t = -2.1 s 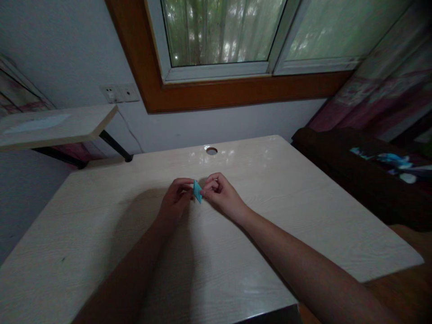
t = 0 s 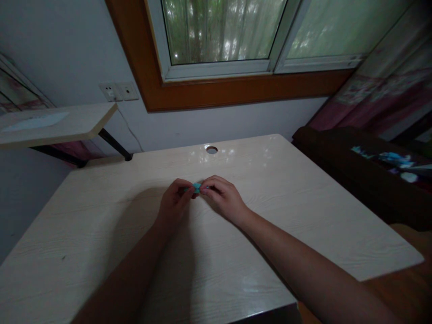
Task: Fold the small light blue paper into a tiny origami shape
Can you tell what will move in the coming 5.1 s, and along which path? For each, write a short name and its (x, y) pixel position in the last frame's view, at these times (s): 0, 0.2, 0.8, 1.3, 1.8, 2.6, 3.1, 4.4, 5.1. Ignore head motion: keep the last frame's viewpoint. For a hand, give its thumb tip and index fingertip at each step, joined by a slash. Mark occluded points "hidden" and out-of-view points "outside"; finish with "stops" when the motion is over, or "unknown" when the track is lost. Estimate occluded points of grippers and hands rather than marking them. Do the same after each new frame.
left hand: (194, 191)/(193, 189) (195, 191)/(189, 188) (197, 194)/(196, 192) (198, 194)/(195, 191) (199, 194)/(195, 192) (199, 194)/(194, 192) (199, 193)/(193, 192) (201, 191)/(201, 196) (199, 191)/(200, 196)
right hand: (203, 190)/(200, 193) (202, 191)/(199, 194) (202, 191)/(202, 191) (202, 189)/(203, 186) (203, 189)/(203, 186) (203, 189)/(203, 182) (206, 185)/(206, 177) (203, 188)/(204, 179) (201, 192)/(202, 181)

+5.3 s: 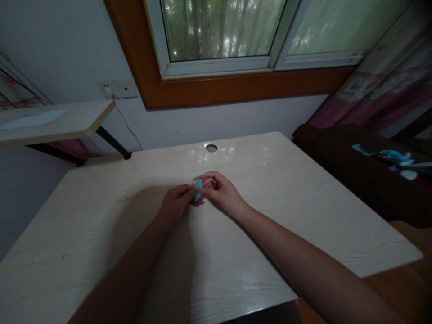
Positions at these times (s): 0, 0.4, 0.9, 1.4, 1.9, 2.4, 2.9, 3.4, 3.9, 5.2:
left hand: (199, 189)/(201, 195) (201, 191)/(202, 194) (201, 192)/(201, 196) (202, 193)/(202, 196) (202, 194)/(202, 197) (202, 193)/(202, 198) (202, 192)/(202, 198) (202, 194)/(202, 200) (203, 194)/(201, 201) (206, 197)/(204, 201)

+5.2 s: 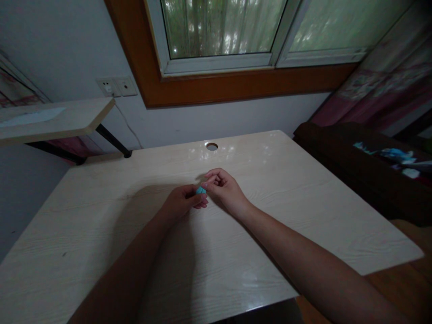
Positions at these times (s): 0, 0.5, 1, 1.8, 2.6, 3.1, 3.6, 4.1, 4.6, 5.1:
left hand: (207, 195)/(205, 199) (202, 191)/(203, 194) (202, 190)/(204, 195) (205, 192)/(206, 200) (203, 192)/(205, 198) (201, 191)/(204, 197) (206, 194)/(206, 200) (204, 193)/(204, 199) (199, 189)/(198, 196) (198, 192)/(197, 197)
right hand: (204, 184)/(206, 177) (203, 184)/(202, 187) (203, 185)/(201, 188) (204, 184)/(207, 190) (203, 184)/(204, 192) (202, 185)/(203, 191) (204, 185)/(207, 191) (202, 185)/(208, 191) (202, 189)/(203, 190) (203, 191)/(203, 195)

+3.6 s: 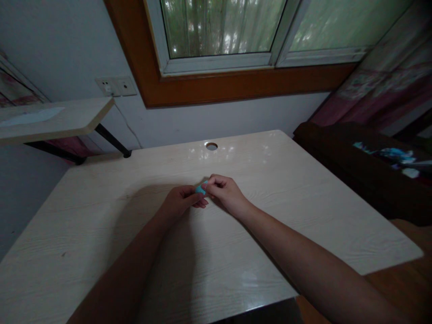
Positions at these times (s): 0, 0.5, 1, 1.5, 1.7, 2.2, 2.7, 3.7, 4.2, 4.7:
small light blue folded paper: (200, 190) (200, 190) (199, 186) (199, 188) (198, 188) (197, 187) (199, 190) (200, 185) (200, 175) (193, 181)
left hand: (205, 194)/(205, 200) (204, 193)/(204, 199) (198, 189)/(198, 195) (198, 191)/(197, 197) (196, 191)/(196, 197) (196, 190)/(195, 195) (200, 190)/(198, 196) (197, 185)/(196, 190) (183, 177)/(185, 181) (187, 180)/(194, 188)
right hand: (203, 185)/(207, 191) (202, 185)/(207, 191) (201, 189)/(203, 190) (203, 191)/(203, 195) (204, 191)/(203, 193) (206, 184)/(204, 188) (202, 191)/(204, 195) (205, 185)/(206, 189) (210, 177)/(210, 180) (205, 192)/(197, 188)

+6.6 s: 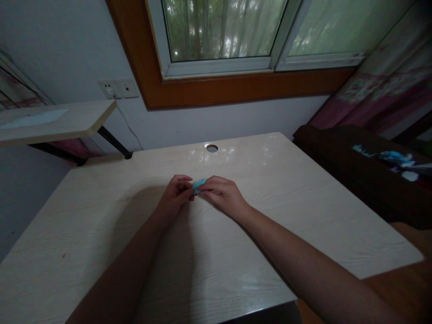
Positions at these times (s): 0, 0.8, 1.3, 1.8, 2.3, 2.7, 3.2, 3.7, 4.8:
left hand: (194, 190)/(190, 180) (199, 194)/(193, 189) (197, 194)/(196, 190) (198, 193)/(199, 192) (197, 191)/(190, 187) (199, 191)/(191, 186) (196, 192)/(188, 184) (198, 193)/(187, 185) (194, 192)/(193, 189)
right hand: (202, 193)/(196, 191) (203, 189)/(202, 188) (204, 189)/(200, 190) (205, 186)/(202, 188) (204, 189)/(200, 193) (203, 190)/(198, 188) (203, 191)/(199, 189) (202, 192)/(200, 190) (205, 187)/(203, 182)

